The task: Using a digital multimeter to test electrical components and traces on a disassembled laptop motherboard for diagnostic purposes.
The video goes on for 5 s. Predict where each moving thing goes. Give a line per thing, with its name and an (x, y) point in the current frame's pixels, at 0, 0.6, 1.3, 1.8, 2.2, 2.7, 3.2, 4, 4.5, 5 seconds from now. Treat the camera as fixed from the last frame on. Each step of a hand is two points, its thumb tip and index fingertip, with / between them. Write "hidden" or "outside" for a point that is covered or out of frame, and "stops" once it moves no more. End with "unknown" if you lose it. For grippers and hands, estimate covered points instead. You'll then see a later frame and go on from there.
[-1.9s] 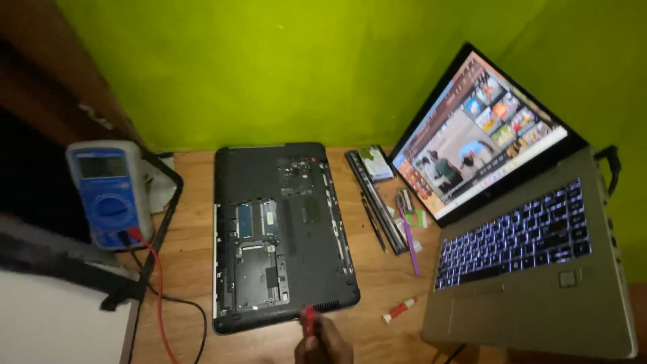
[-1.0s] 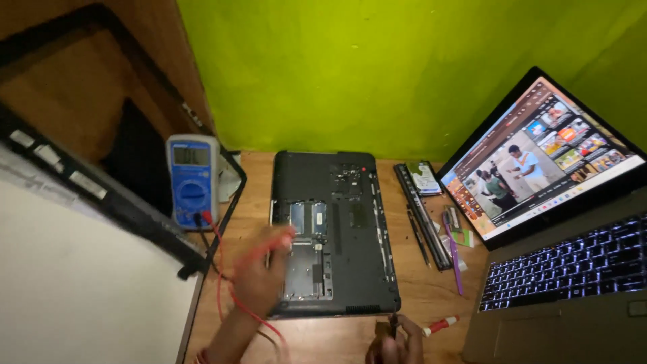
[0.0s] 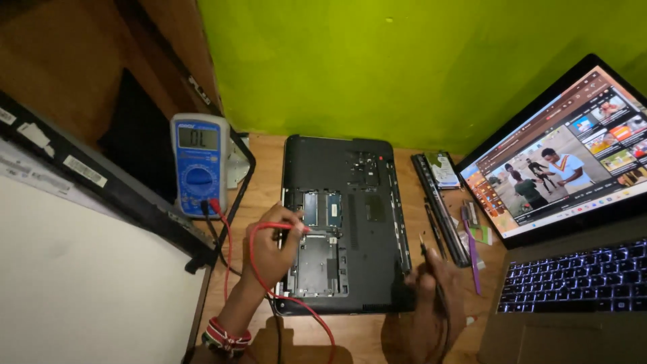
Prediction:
red multimeter probe: (288, 226) (285, 228) (289, 233) (308, 238) (312, 240) (309, 238) (312, 240) (315, 240) (308, 238) (298, 233)
black multimeter probe: (428, 259) (395, 234) (390, 240) (389, 242) (434, 244) (415, 252) (395, 249) (444, 268) (425, 253) (408, 253)
left hand: (299, 224)/(300, 230) (298, 226)/(292, 238) (303, 231)/(297, 233) (320, 241)/(316, 236) (324, 242)/(322, 237) (322, 240)/(319, 236) (323, 244)/(323, 235) (327, 241)/(325, 240) (321, 236)/(316, 238) (316, 234)/(308, 237)
right hand: (427, 275)/(428, 252) (391, 236)/(393, 231) (386, 240)/(387, 237) (386, 239)/(384, 237) (430, 245)/(428, 237) (407, 241)/(413, 232) (390, 244)/(385, 234) (437, 250)/(437, 250) (411, 242)/(410, 241) (399, 246)/(394, 232)

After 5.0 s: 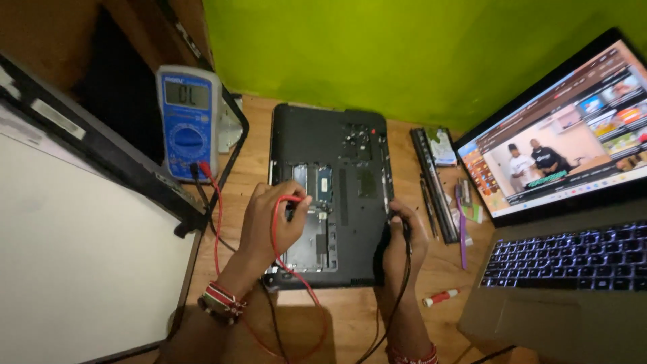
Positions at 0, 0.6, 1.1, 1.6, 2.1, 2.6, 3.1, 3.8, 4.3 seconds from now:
red multimeter probe: (294, 199) (277, 188) (279, 152) (285, 160) (300, 166) (278, 158) (308, 177) stops
black multimeter probe: (402, 224) (410, 223) (418, 233) (410, 225) (405, 222) (400, 222) (395, 221) (394, 220) (399, 226)
left hand: (312, 201)/(304, 203) (292, 183)/(290, 187) (285, 153)/(285, 153) (295, 157)/(293, 162) (311, 168)/(308, 162) (292, 155)/(288, 161) (319, 185)/(316, 179) (313, 182)/(321, 181) (320, 188)/(318, 182)
right hand: (394, 217)/(389, 203) (404, 215)/(394, 211) (424, 217)/(394, 217) (401, 208)/(387, 215) (397, 214)/(399, 208) (389, 215)/(398, 211) (384, 215)/(391, 212) (380, 218)/(389, 213) (383, 214)/(392, 217)

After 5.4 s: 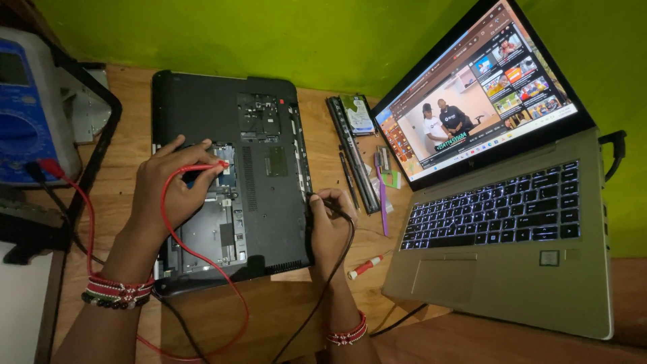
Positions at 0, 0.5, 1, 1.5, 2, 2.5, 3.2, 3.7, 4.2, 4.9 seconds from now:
red multimeter probe: (209, 166) (210, 166) (210, 166) (210, 167) (209, 166) (208, 166) (209, 165) (210, 163) (197, 157) (191, 246)
left hand: (221, 169)/(215, 167) (221, 169)/(215, 166) (221, 168)/(215, 166) (221, 169)/(215, 166) (220, 169)/(215, 167) (221, 167)/(215, 166) (223, 168)/(216, 165) (224, 167)/(216, 164) (215, 157)/(204, 155) (210, 242)/(204, 239)
right hand: (312, 199)/(316, 200) (313, 196)/(315, 197) (312, 196)/(314, 198) (313, 194)/(314, 196) (313, 193)/(314, 195) (311, 190)/(313, 192) (311, 186)/(313, 186) (310, 187)/(311, 187) (314, 189)/(317, 189) (314, 194)/(315, 191)

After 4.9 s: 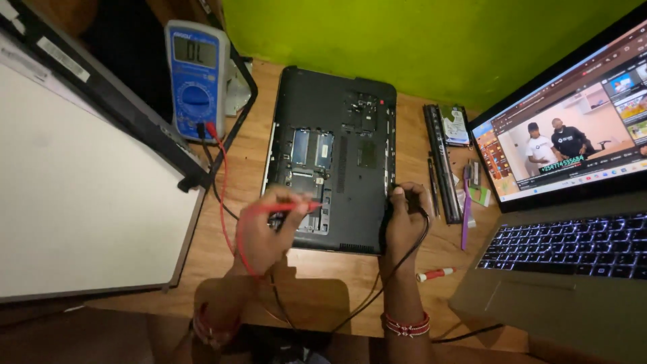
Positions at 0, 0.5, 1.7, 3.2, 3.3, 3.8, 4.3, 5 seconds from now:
red multimeter probe: (293, 206) (278, 230) (241, 234) (257, 240) (257, 240) (253, 246) stops
left hand: (308, 206)/(303, 204) (287, 229)/(284, 227) (247, 224)/(254, 230) (263, 227)/(267, 238) (263, 227)/(267, 238) (267, 229)/(267, 240) (255, 234)/(262, 237) (254, 232)/(262, 242)

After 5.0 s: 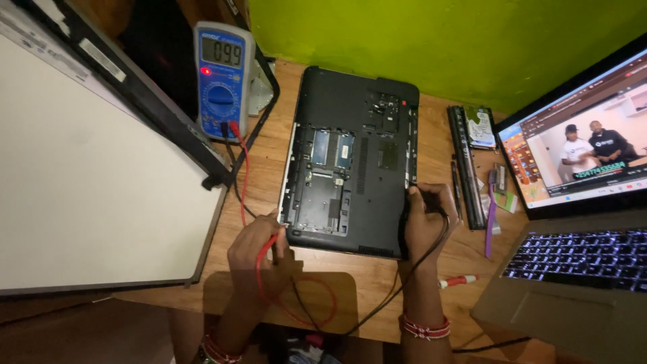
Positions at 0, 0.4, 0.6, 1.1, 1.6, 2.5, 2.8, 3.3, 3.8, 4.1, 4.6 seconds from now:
left hand: (274, 229)/(281, 240) (279, 226)/(286, 231) (279, 226)/(285, 238) (280, 225)/(286, 236) stops

